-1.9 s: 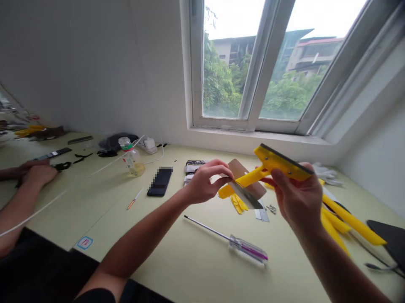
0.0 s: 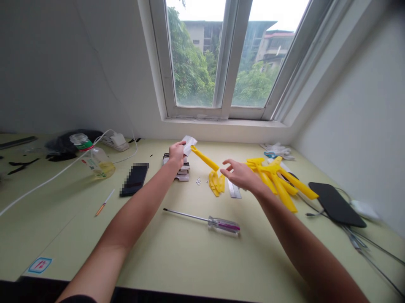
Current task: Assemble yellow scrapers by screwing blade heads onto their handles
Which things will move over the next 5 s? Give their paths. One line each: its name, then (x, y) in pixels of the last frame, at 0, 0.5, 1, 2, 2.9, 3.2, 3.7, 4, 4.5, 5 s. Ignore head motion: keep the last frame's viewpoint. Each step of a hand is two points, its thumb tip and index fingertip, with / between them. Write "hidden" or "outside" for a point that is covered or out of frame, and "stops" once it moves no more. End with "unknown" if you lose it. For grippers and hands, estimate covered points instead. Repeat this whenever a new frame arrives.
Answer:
yellow scraper with blade: (202, 157) (217, 153) (222, 155) stops
cardboard blade sleeve: (189, 144) (201, 151) stops
yellow scraper handle: hidden hidden hidden (204, 168) (207, 177) (203, 174) (204, 176) (206, 179) (210, 187) (210, 186)
metal scraper blade: hidden hidden hidden (234, 186) (236, 168) (236, 182) (240, 169) (239, 166) (233, 171) (233, 171)
metal scraper blade: hidden hidden hidden hidden (244, 173) (247, 182) (239, 189) stops
left hand: (186, 145)/(186, 142) (204, 146)/(202, 147) (204, 158)/(208, 154) (210, 172)/(209, 170) (215, 182)/(209, 179) (212, 178)/(205, 176) (213, 180)/(207, 178) (216, 185)/(209, 182) (220, 192)/(214, 188) (220, 191)/(213, 188)
right hand: (222, 170)/(222, 165) (234, 169)/(233, 170) unknown

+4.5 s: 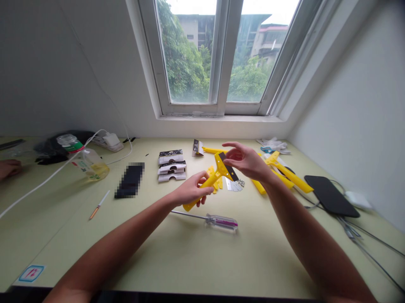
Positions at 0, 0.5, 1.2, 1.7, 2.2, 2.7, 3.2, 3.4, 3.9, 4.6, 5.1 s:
yellow scraper handle: (206, 184) (206, 184) (202, 192) (184, 209) (171, 215) (177, 217) (176, 218) (179, 218) (183, 218) (185, 224) (187, 224)
metal scraper blade: (229, 167) (229, 167) (227, 170) (208, 186) (186, 182) (187, 182) (186, 184) (189, 184) (190, 181) (194, 186) (190, 183)
yellow clamp plate: hidden hidden hidden hidden hidden hidden (217, 179) (217, 173) (212, 172) (200, 178) (198, 189)
left hand: (217, 190)/(210, 185) (216, 189)/(209, 185) (215, 184)/(215, 180) (205, 179)/(207, 181) (184, 176)/(182, 182) (182, 176)/(180, 182) (183, 176)/(183, 184) (185, 176)/(185, 183) (188, 175)/(187, 181) (190, 180)/(192, 184) (189, 181)/(193, 185)
right hand: (224, 161)/(221, 147) (223, 161)/(220, 149) (223, 164)/(218, 151) (205, 180)/(201, 170) (214, 162)/(217, 167) (214, 169)/(216, 170) (217, 174)/(216, 175) (219, 169)/(216, 162) (211, 169)/(220, 163) (204, 179)/(205, 180) (198, 186)/(197, 187)

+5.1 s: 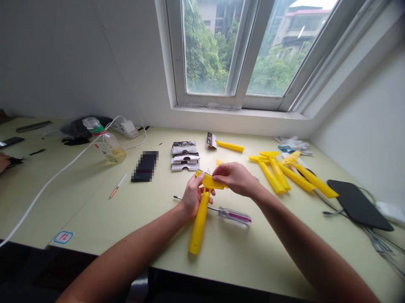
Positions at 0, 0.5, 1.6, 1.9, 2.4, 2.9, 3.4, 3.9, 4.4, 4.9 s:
yellow scraper handle: (202, 214) (202, 214) (191, 201) (189, 194) (192, 202) (195, 212) (194, 214) stops
metal scraper blade: (206, 174) (210, 175) (201, 164) (196, 161) (203, 167) (209, 173) (220, 184) (223, 187) hidden hidden
yellow clamp plate: (213, 181) (210, 180) (198, 169) (194, 165) (201, 171) (206, 177) (217, 186) (219, 188) (215, 187) (215, 187)
left hand: (205, 172)/(208, 177) (215, 178)/(210, 178) (206, 169)/(200, 169) (199, 165)/(194, 165) (207, 171)/(201, 171) (218, 182)/(213, 180) (222, 188)/(219, 183) stops
right hand: (214, 178)/(213, 180) (214, 175)/(213, 176) (224, 168)/(221, 171) (219, 173)/(217, 174) (219, 166)/(219, 169) (206, 176)/(206, 177) (208, 179)/(207, 176) (210, 181)/(206, 175) (210, 180)/(205, 181) (208, 179)/(205, 177)

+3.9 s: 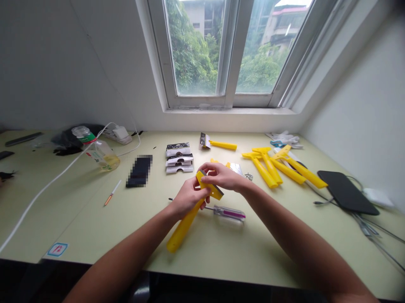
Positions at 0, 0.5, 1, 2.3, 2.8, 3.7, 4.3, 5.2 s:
yellow scraper handle: (190, 216) (189, 217) (189, 216) (188, 193) (194, 177) (190, 199) (192, 206) (190, 204)
metal scraper blade: (215, 186) hidden hidden (216, 182) (210, 175) (198, 163) (201, 168) (196, 166)
yellow clamp plate: (211, 187) (207, 187) (207, 187) (212, 183) (207, 178) (196, 169) (200, 173) (195, 171)
left hand: (214, 189)/(212, 185) (213, 187)/(210, 185) (214, 187)/(211, 184) (203, 191)/(215, 187) (197, 178)/(202, 165) (201, 174)/(197, 171) (205, 178)/(204, 177) (201, 175)/(200, 175)
right hand: (201, 181)/(198, 176) (202, 180)/(197, 182) (200, 179)/(197, 177) (215, 172)/(213, 164) (251, 174)/(247, 173) (250, 173)/(246, 173) (213, 174)/(211, 178) (208, 174)/(205, 175)

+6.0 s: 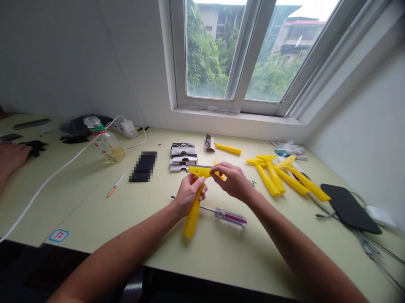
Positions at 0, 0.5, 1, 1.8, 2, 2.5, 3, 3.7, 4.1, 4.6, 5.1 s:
yellow scraper handle: (195, 204) (193, 200) (187, 195) (190, 198) stops
metal scraper blade: (203, 167) (200, 165) (190, 160) (196, 163) (197, 164) (199, 165) (196, 165) (194, 163) stops
yellow clamp plate: (202, 172) (199, 170) (189, 164) (195, 168) (196, 168) (198, 170) (195, 169) (193, 168) stops
screwdriver with clear purple handle: (215, 212) (215, 212) (215, 212) (262, 154) (249, 160) (243, 161) (235, 161) (241, 159) (238, 161) stops
left hand: (208, 177)/(206, 176) (206, 176)/(202, 173) (198, 170)/(191, 168) (203, 174)/(195, 171) (204, 175)/(197, 172) (205, 176)/(198, 174) (203, 175)/(195, 174) (201, 173)/(193, 172) stops
right hand: (213, 174)/(211, 176) (211, 174)/(207, 174) (235, 226)/(228, 214) (309, 143)/(313, 137) (286, 151)/(290, 146) (274, 153)/(280, 147) (254, 159)/(256, 135) (263, 154)/(261, 139) (258, 158)/(259, 139) (258, 154)/(258, 139) (256, 155)/(258, 142)

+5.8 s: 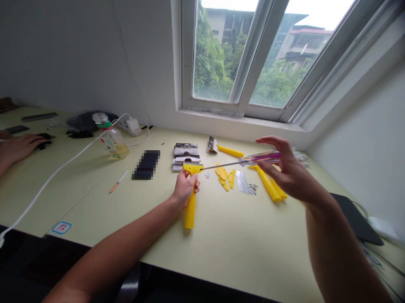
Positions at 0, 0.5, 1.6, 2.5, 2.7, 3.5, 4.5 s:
yellow scraper handle: (190, 198) (190, 198) (187, 186) (202, 194) (213, 193) (185, 197) (182, 186)
metal scraper blade: (194, 164) (193, 164) (183, 154) (212, 161) (217, 158) (198, 174) (198, 159)
yellow clamp plate: (193, 168) (191, 168) (182, 158) (211, 166) hidden hidden hidden
screwdriver with clear purple handle: (240, 162) (240, 164) (249, 175) (225, 205) stops
left hand: (203, 174)/(194, 172) (202, 173)/(193, 171) (183, 160)/(186, 163) (212, 178)/(205, 177) (205, 169)/(207, 169) (196, 187)/(189, 182) (192, 171)/(194, 165)
right hand: (259, 158)/(262, 145) (258, 160)/(261, 149) (266, 182)/(259, 172) (203, 205)/(203, 188) (216, 198)/(210, 187) (233, 190)/(229, 190) (209, 175)/(212, 178)

